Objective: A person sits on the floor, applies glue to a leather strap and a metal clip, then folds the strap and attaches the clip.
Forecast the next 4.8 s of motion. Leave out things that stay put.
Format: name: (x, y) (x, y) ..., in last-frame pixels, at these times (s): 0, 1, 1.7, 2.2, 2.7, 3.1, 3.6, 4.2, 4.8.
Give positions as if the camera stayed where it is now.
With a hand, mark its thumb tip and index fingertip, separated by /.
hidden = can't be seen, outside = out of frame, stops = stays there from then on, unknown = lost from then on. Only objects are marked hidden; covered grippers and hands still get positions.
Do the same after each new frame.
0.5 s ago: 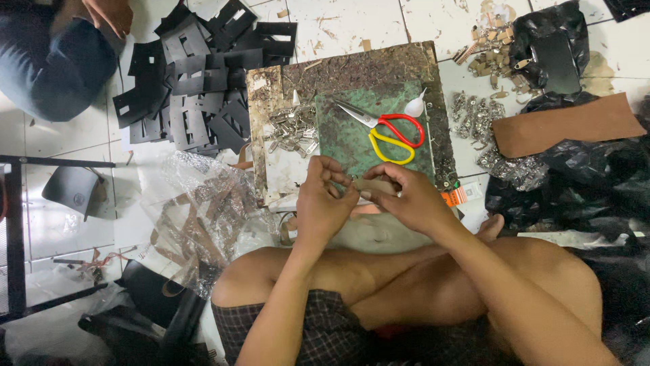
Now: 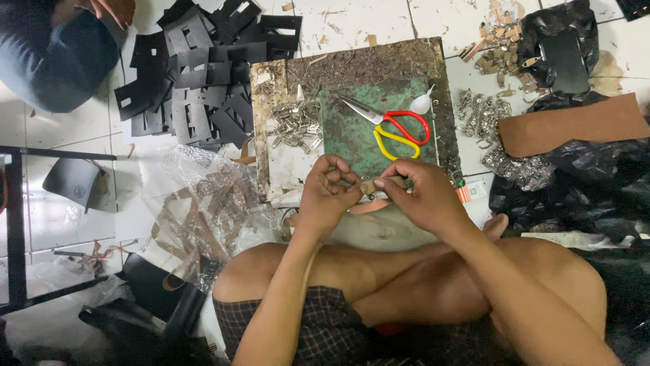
scissors with red and yellow handles: (386, 124) (386, 124) (386, 124) (382, 123) (400, 170) (372, 222) (374, 219) (376, 215) (380, 216)
thin tan leather strap: (372, 191) (397, 188) (381, 192) (377, 188) (363, 177) (337, 177) (343, 182) (345, 185) (346, 189)
small metal clip: (362, 186) (375, 190) (361, 178) (347, 166) (321, 159) (297, 151) (314, 159) (320, 162) (323, 167)
left hand: (364, 194)/(349, 175) (374, 196)/(354, 175) (364, 188)/(364, 187) (351, 178)/(351, 175) (327, 167)/(308, 156) (299, 159)/(276, 155) (316, 168)/(300, 162) (324, 171)/(306, 162) (329, 176)/(311, 162)
right hand: (384, 189)/(384, 189) (379, 199)/(383, 188) (375, 204)/(371, 182) (406, 158)/(394, 144) (388, 210)/(403, 170) (358, 241)/(363, 242) (359, 234)/(364, 238) (358, 232)/(370, 236) (360, 230)/(374, 234)

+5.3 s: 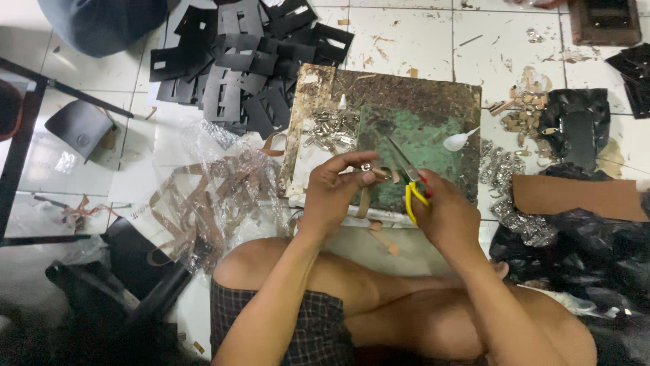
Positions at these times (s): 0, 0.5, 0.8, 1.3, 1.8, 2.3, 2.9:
scissors with red and yellow handles: (410, 180) (422, 174) stops
thin tan leather strap: (366, 197) (373, 175) stops
small metal clip: (368, 168) (407, 209) (416, 217) (417, 221) (434, 220) (516, 173) hidden
left hand: (378, 181)/(374, 160) (416, 218)/(411, 209) (419, 221)/(421, 216) (417, 221)/(418, 223) (422, 220)/(427, 219) (420, 220)/(418, 187) (233, 239)/(251, 236)
right hand: (412, 204)/(420, 178) (415, 216)/(425, 208) (430, 217)/(430, 219) (427, 224)/(428, 226) (441, 227)/(452, 223) (528, 188)/(524, 180) outside

